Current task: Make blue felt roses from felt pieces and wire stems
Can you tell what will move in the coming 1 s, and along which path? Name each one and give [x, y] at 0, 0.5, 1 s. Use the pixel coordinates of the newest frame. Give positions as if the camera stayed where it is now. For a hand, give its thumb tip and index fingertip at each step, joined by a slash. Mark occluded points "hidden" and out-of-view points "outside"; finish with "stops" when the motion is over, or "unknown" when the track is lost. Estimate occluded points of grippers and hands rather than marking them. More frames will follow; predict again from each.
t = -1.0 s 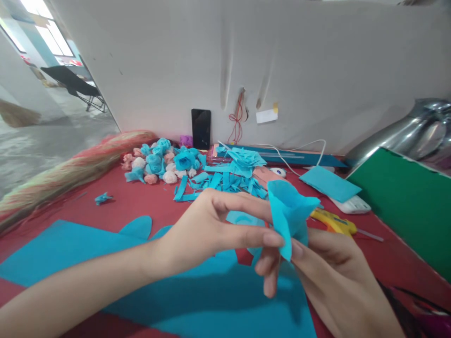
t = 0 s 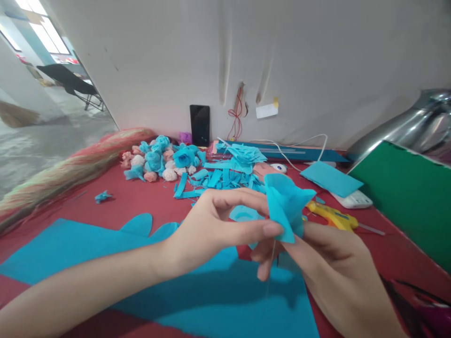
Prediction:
left hand: [282, 232]/[272, 237] [271, 216]/[256, 237] [275, 227]/[264, 244]

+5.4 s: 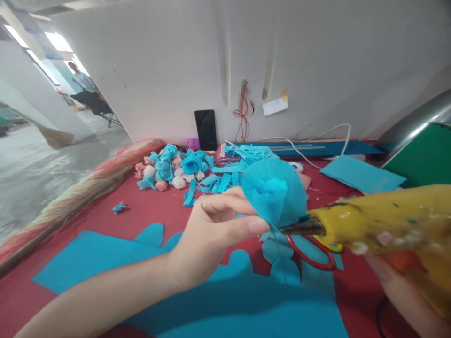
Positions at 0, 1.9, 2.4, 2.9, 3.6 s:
blue felt rose on wire stem: [273, 194] [229, 152] [250, 172] [267, 192] [285, 212]
yellow hot glue gun: hidden [358, 195] [365, 208] hidden hidden
left hand: [264, 225]/[260, 226] [223, 176]/[221, 165] [248, 190]/[237, 206] [269, 229]/[256, 234] [285, 253]/[279, 241]

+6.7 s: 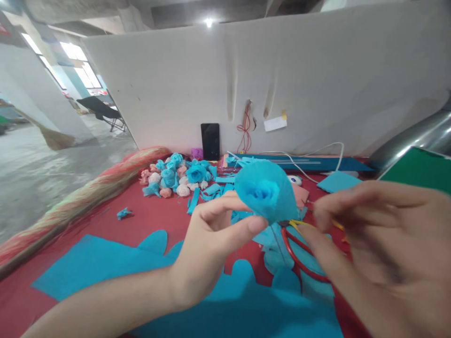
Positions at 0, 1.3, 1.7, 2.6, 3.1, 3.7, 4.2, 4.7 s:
blue felt rose on wire stem: [265, 192] [271, 204] [271, 208] [267, 211] [264, 211] [269, 209] [269, 213] [271, 208]
left hand: [267, 219]/[259, 218] [276, 233]/[268, 229] [284, 241]/[274, 233] [289, 248]/[264, 236] [290, 250]/[245, 230] [292, 261]/[279, 227] [286, 259]/[284, 251] [293, 268]/[283, 243]
right hand: [306, 224]/[333, 210] [282, 234]/[314, 254] [276, 244]/[312, 256] [275, 253]/[309, 261] [276, 251]/[301, 259] [275, 241]/[269, 246] [274, 241]/[262, 252] unknown

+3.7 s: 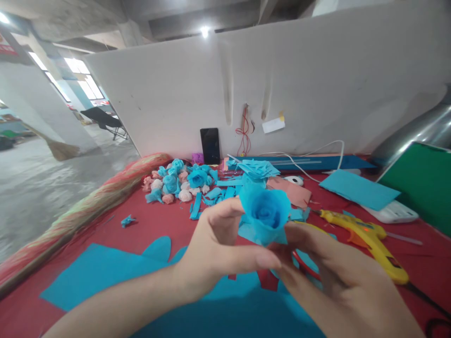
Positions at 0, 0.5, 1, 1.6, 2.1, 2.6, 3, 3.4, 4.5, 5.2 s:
blue felt rose on wire stem: [265, 214] [265, 218] [266, 214] [254, 213] [235, 186] [230, 181] [227, 178] [253, 191] [286, 164] [307, 158]
left hand: [285, 266]/[275, 232] [280, 264]/[279, 256] [287, 272]/[279, 248] [272, 254]/[272, 243] [248, 208]/[231, 219] unknown
right hand: [272, 245]/[267, 250] [271, 245]/[261, 257] unknown

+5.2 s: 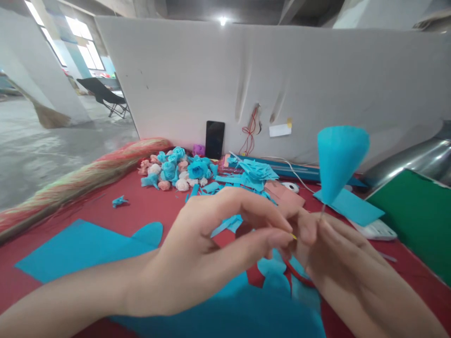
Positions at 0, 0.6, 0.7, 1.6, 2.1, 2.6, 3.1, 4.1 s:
blue felt rose on wire stem: [339, 161] [368, 163] [367, 163] [359, 167] [337, 171] [312, 183] [316, 180] [306, 189]
left hand: [290, 241]/[294, 242] [293, 247]/[294, 251] [292, 247]/[298, 250] [271, 225]/[273, 239] [278, 235]/[269, 268] [285, 231]/[276, 217] [275, 223]/[274, 231] [278, 229]/[274, 231]
right hand: [302, 225]/[300, 254] [311, 232]/[299, 250] [309, 230]/[296, 250] [310, 224]/[283, 229] [294, 234]/[281, 249] [280, 238]/[270, 273] [280, 236]/[273, 272] [275, 246]/[270, 289]

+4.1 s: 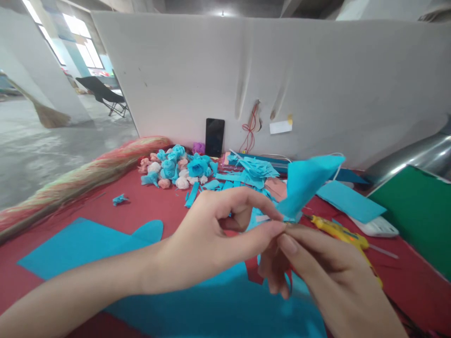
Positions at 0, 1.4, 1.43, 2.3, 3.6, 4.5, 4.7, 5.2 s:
blue felt rose on wire stem: [306, 184] [301, 192] [301, 192] [310, 186] [307, 181] [364, 152] [371, 150] [378, 148]
left hand: [278, 225]/[274, 227] [279, 220]/[274, 230] [280, 220]/[275, 229] [276, 216]/[269, 228] [250, 180]/[238, 205] [260, 191]/[266, 188] [259, 192]/[266, 193] [266, 212]/[252, 210]
right hand: [275, 242]/[269, 286] [265, 234]/[258, 271] [264, 234]/[256, 269] [289, 224]/[259, 251] [274, 225]/[263, 258] [339, 191]/[304, 212] [345, 184]/[301, 203] [341, 187]/[311, 204]

